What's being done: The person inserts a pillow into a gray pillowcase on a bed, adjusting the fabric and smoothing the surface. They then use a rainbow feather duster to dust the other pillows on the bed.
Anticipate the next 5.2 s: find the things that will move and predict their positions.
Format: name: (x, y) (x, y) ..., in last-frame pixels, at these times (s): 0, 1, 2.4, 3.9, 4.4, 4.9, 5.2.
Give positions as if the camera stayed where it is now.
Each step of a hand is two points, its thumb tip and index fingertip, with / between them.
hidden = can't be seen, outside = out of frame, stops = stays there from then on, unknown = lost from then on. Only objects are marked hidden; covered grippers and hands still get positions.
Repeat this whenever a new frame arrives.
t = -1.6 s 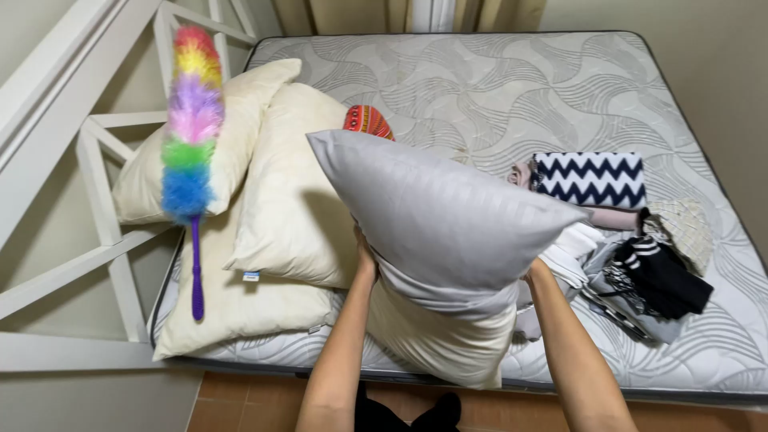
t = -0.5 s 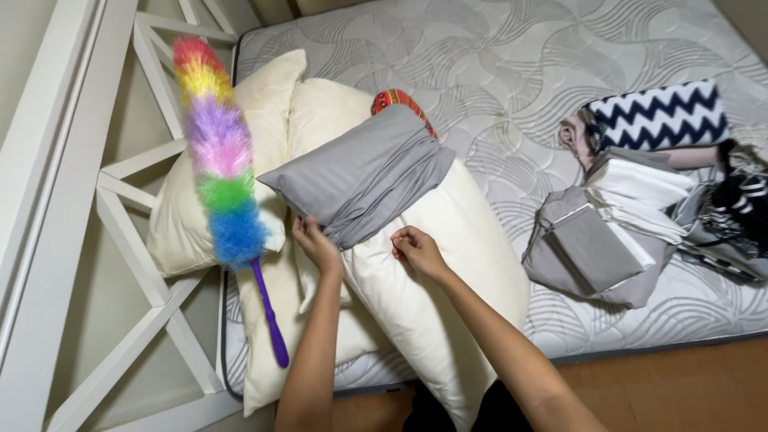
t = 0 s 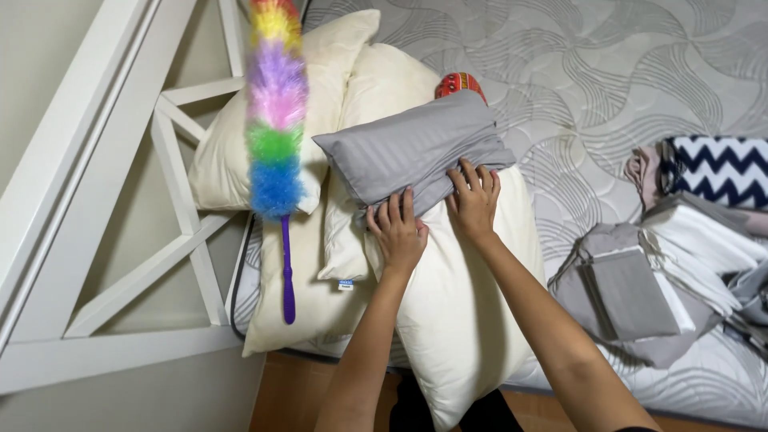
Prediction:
gray pillowcase: (414, 150) (429, 174) (559, 226) (569, 222) (562, 210) (595, 173) (593, 185)
cream pillow: (462, 300) (467, 308) (485, 348) (500, 341) (491, 327) (529, 307) (537, 310)
left hand: (416, 220)/(407, 191) (403, 239)/(395, 218) (488, 244)/(498, 229) (492, 251)/(491, 231) (479, 229)/(477, 212) (512, 217)/(500, 207) (591, 306)/(578, 255)
right hand: (451, 195)/(454, 173) (486, 223)/(487, 208) (594, 324)/(612, 299) (562, 285)/(578, 270) (610, 294)/(617, 289) (636, 236)/(650, 228) (595, 258)/(616, 239)

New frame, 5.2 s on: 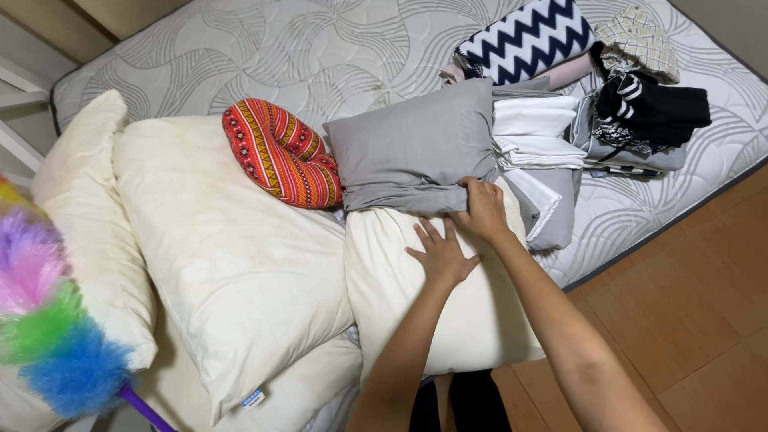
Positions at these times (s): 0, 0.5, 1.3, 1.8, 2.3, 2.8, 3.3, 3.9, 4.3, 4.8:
gray pillowcase: (414, 148) (409, 158) (405, 152) (412, 161) (475, 120) (453, 111) (463, 108) (395, 148) (411, 162) (364, 187)
cream pillow: (442, 294) (446, 295) (439, 320) (435, 343) (446, 317) (471, 298) (470, 297) (417, 318) (425, 339) (414, 341)
left hand: (481, 259)/(444, 218) (474, 241)/(430, 208) (426, 211)/(418, 206) (367, 207)/(365, 202) (387, 196)/(396, 193) (451, 250)/(411, 216) (439, 261)/(422, 233) (370, 281)/(341, 261) (407, 275)/(406, 271) (354, 315)/(349, 311)
right hand: (458, 211)/(463, 184) (483, 179)/(484, 166) (459, 206)/(448, 188) (431, 228)/(422, 223) (402, 234)/(395, 212) (442, 200)/(447, 177) (533, 166)/(534, 149) (439, 258)/(433, 252) (467, 251)/(462, 236) (462, 224)/(467, 219)

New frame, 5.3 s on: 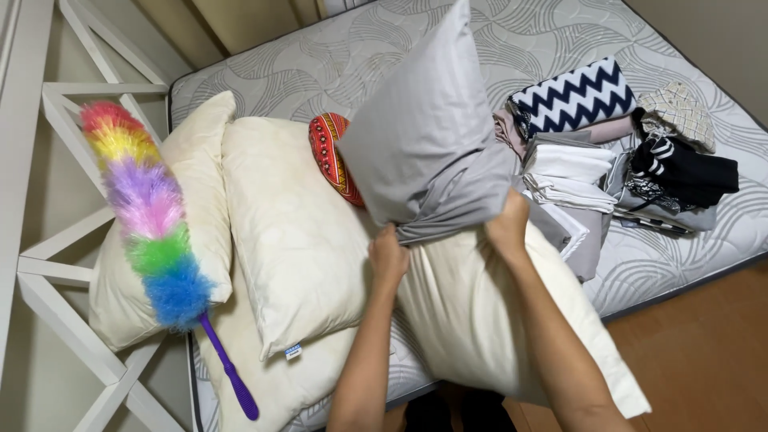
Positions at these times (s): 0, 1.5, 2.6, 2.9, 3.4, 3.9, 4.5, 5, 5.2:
gray pillowcase: (426, 138) (453, 138) (427, 153) (427, 162) (453, 167) (441, 159) (399, 164) (403, 167) (410, 175)
cream pillow: (486, 312) (470, 306) (452, 308) (444, 322) (457, 327) (445, 318) (401, 297) (405, 305) (412, 308)
left hand: (395, 245)/(391, 229) (432, 217)/(426, 199) (444, 237)/(407, 207) (415, 228)/(400, 209) (425, 242)/(422, 239) (413, 244)/(405, 230) (396, 244)/(364, 226) (380, 244)/(374, 235) (371, 246)/(366, 234)
right hand: (485, 195)/(487, 192) (476, 199)/(481, 174) (470, 216)/(468, 198) (439, 260)/(435, 257) (496, 251)/(498, 233) (489, 234)/(488, 229) (443, 241)/(444, 224) (471, 233)/(472, 228) (487, 225)/(482, 219)

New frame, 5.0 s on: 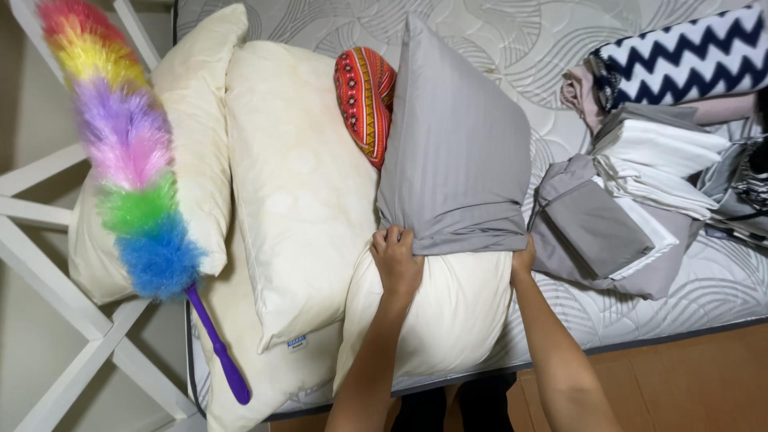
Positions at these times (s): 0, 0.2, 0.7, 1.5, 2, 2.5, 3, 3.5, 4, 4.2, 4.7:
gray pillowcase: (456, 150) (465, 164) (497, 97) (500, 111) (467, 148) (478, 155) (467, 168) (416, 201) (412, 194) (441, 175) (415, 127)
cream pillow: (434, 314) (444, 323) (548, 303) (541, 314) (542, 325) (547, 351) (547, 360) (450, 385) (450, 381) (457, 378) (417, 330)
left hand: (419, 248)/(413, 237) (407, 249)/(402, 234) (461, 245)/(446, 213) (519, 208)/(526, 181) (471, 193)/(468, 178) (500, 208)/(485, 170) (477, 216)/(459, 161) (386, 245)/(359, 199) (400, 251)/(375, 249) (416, 250)/(410, 242) (365, 204)/(336, 184)
right hand: (520, 236)/(522, 229) (546, 236)/(541, 226) (531, 207)/(537, 176) (517, 227)/(515, 217) (527, 252)/(510, 217) (512, 286)/(507, 272) (519, 287)/(513, 264) (495, 324)/(486, 314) (470, 308)/(461, 285) (487, 283)/(484, 270) (458, 267)/(452, 248)

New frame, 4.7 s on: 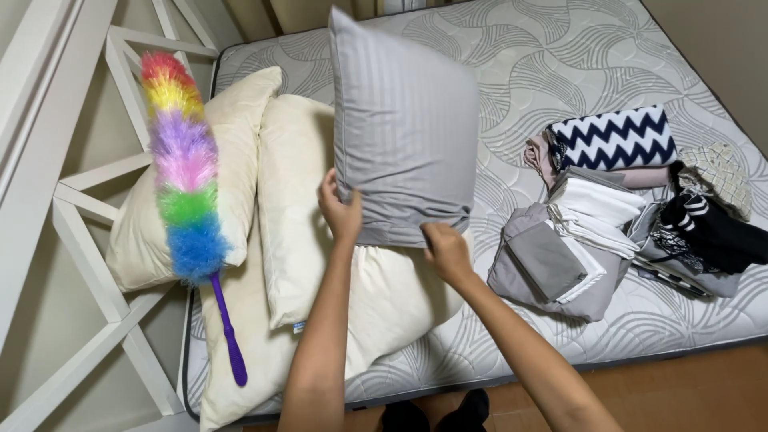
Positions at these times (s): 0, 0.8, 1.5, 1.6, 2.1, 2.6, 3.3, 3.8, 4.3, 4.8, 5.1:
gray pillowcase: (403, 138) (388, 162) (416, 161) (425, 151) (477, 129) (518, 139) (536, 164) (558, 167) (580, 182) (560, 155) (532, 167)
cream pillow: (396, 294) (387, 296) (431, 303) (444, 296) (467, 280) (504, 295) (528, 316) (544, 318) (555, 323) (509, 291) (473, 293)
left hand: (363, 194)/(343, 177) (345, 264)/(342, 255) (351, 249)/(346, 238) (359, 243)/(354, 232) (436, 228)/(435, 216) (465, 241)/(470, 223) (523, 269)/(520, 245) (539, 268)/(545, 262) (564, 281)/(560, 271) (531, 255)/(528, 227) (480, 243)/(484, 231)
right hand: (430, 244)/(426, 227) (451, 235)/(457, 220) (522, 243)/(519, 241) (541, 228)/(537, 217) (543, 216)/(537, 210) (551, 226)/(541, 225) (544, 264)/(553, 255) (561, 269)/(567, 262) (615, 278)/(627, 267) (561, 244)/(564, 230) (517, 271)/(526, 269)

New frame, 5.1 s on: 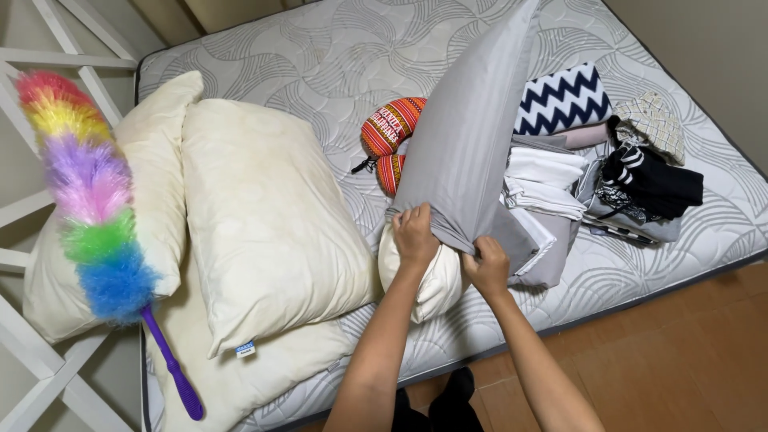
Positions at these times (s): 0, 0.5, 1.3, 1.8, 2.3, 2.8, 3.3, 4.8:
gray pillowcase: (466, 138) (487, 148) (442, 131) (432, 147) (415, 158) (409, 159) (377, 168) (395, 160)
cream pillow: (427, 278) (449, 287) (431, 277) (430, 294) (435, 301) (422, 300) (396, 296) (416, 279)
left hand: (427, 225)/(428, 212) (470, 245)/(467, 231) (403, 226)/(399, 224) (412, 266)/(390, 252) (404, 237)/(371, 231) (389, 263)/(379, 246) (349, 282)/(347, 262) (366, 260)/(359, 243)
right hand: (468, 248)/(476, 245) (517, 264)/(521, 250) (455, 247)/(458, 231) (478, 252)/(479, 237) (453, 273)/(448, 263) (447, 267)/(450, 245) (442, 246)/(442, 234) (467, 182)/(461, 175)

